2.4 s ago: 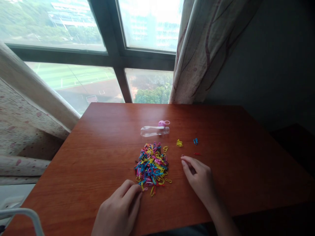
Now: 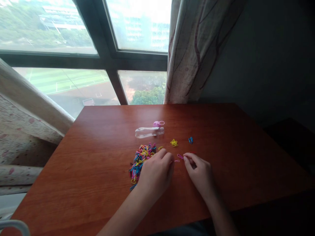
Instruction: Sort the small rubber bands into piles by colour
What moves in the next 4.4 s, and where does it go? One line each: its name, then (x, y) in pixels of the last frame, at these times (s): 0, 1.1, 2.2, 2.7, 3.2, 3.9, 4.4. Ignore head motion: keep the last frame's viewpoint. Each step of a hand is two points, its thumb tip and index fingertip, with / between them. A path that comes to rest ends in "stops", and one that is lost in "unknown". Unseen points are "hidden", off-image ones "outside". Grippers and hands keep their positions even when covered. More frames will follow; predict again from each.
red rubber band: hidden hidden (176, 166) (193, 154) stops
left hand: (172, 161)/(172, 165) (142, 189)/(146, 189) (144, 190)/(147, 189) (144, 190)/(147, 189) (143, 191)/(147, 189) (144, 196)/(147, 194) (142, 194)/(145, 194)
right hand: (186, 158)/(183, 158) (173, 178)/(169, 178) (183, 170)/(182, 172) (197, 157)/(197, 158) (188, 165)/(185, 165) (172, 175)/(169, 177) (172, 176)/(168, 177)

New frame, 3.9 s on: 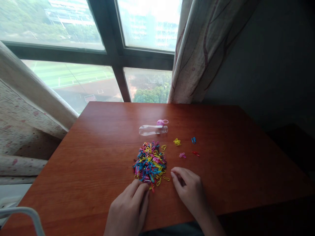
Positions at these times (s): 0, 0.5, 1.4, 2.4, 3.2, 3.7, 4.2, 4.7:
red rubber band: (153, 189) (150, 186) (160, 180) (197, 154) (197, 153) (197, 153) hidden hidden
yellow rubber band: (151, 187) (151, 184) (159, 182) hidden (180, 144) hidden hidden hidden
left hand: (147, 192)/(150, 190) (145, 189)/(148, 189) (154, 183)/(157, 186) (162, 173)/(163, 176) (175, 143)/(175, 144) (168, 149)/(168, 152) (151, 187)/(155, 190) (145, 187)/(149, 186)
right hand: (175, 173)/(171, 175) (175, 173)/(171, 175) (166, 181)/(162, 181) (202, 159)/(201, 158) (200, 163)/(196, 161) (200, 163)/(195, 162) (184, 172)/(179, 171) (170, 180)/(167, 181)

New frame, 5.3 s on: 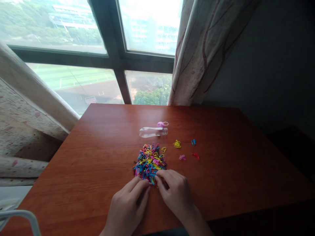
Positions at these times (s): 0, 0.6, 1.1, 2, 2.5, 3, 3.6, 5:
blue rubber band: (155, 176) (170, 170) (173, 165) (193, 143) hidden hidden hidden hidden
blue rubber band: hidden hidden hidden hidden hidden hidden (173, 165) (189, 142)
left hand: (147, 189)/(150, 187) (147, 189)/(152, 187) (147, 189)/(152, 186) (146, 190)/(151, 187) (147, 189)/(151, 185) (148, 186)/(151, 184) (167, 168)/(170, 169) (152, 193)/(159, 191)
right hand: (159, 177)/(156, 180) (175, 172)/(173, 173) (178, 167)/(176, 168) (197, 145)/(196, 147) (176, 173)/(173, 174) (174, 176)/(171, 177) (175, 176)/(171, 179) (172, 173)/(167, 171)

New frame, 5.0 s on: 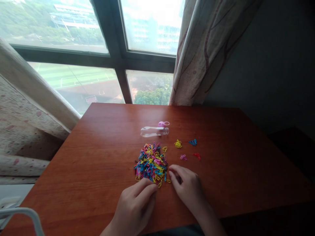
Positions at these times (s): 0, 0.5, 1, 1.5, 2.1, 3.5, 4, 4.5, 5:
dark brown rubber band: hidden hidden (174, 171) (184, 162) (208, 147) (207, 143) stops
left hand: (153, 192)/(160, 190) (152, 186)/(158, 187) (152, 187)/(158, 187) (151, 187)/(158, 187) (151, 187)/(158, 186) (151, 187)/(158, 188) (150, 186)/(155, 185) (151, 178)/(155, 174) (153, 176)/(157, 175)
right hand: (173, 172)/(168, 171) (171, 172)/(168, 174) (177, 170)/(176, 172) (190, 164)/(188, 165) (212, 148)/(212, 149) (210, 146)/(210, 147) (208, 148)/(208, 147) (174, 173)/(170, 174) (177, 174)/(172, 175)

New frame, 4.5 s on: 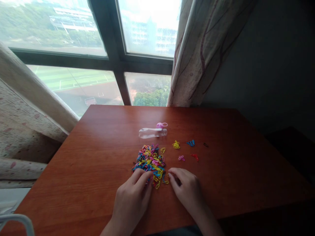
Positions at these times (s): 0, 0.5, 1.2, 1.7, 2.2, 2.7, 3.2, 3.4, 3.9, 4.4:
yellow rubber band: (169, 175) (170, 176) (174, 168) (177, 145) hidden hidden hidden hidden hidden hidden
left hand: (149, 180)/(154, 176) (151, 177)/(155, 176) (154, 190)/(160, 190) (153, 190)/(160, 190) (156, 191)/(157, 194) (156, 190)/(157, 191) (156, 190)/(158, 188) (156, 190)/(158, 188) (156, 190)/(159, 189) (159, 186)/(161, 187)
right hand: (172, 175)/(168, 175) (175, 175)/(171, 176) (179, 169)/(177, 171) (181, 145)/(180, 146) (182, 168)/(179, 169) (169, 183)/(168, 183) stops

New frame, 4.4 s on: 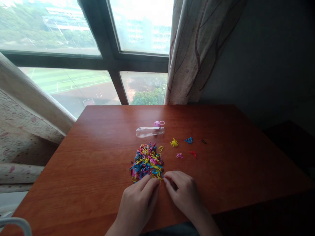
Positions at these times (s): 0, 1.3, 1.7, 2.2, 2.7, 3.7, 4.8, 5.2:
blue rubber band: (162, 176) (190, 146) (190, 141) hidden hidden hidden hidden hidden
yellow rubber band: hidden hidden hidden hidden hidden (154, 177) (151, 178) (159, 171)
left hand: (156, 184)/(159, 185) (159, 189)/(163, 192) (154, 192)/(159, 194) (153, 190)/(158, 192) (154, 191)/(159, 192) (152, 184)/(155, 182) (150, 183)/(152, 181) (156, 174)/(158, 172)
right hand: (167, 178)/(164, 181) (194, 150)/(192, 151) (193, 141)/(192, 141) (179, 163)/(176, 163) (172, 173)/(167, 174) stops

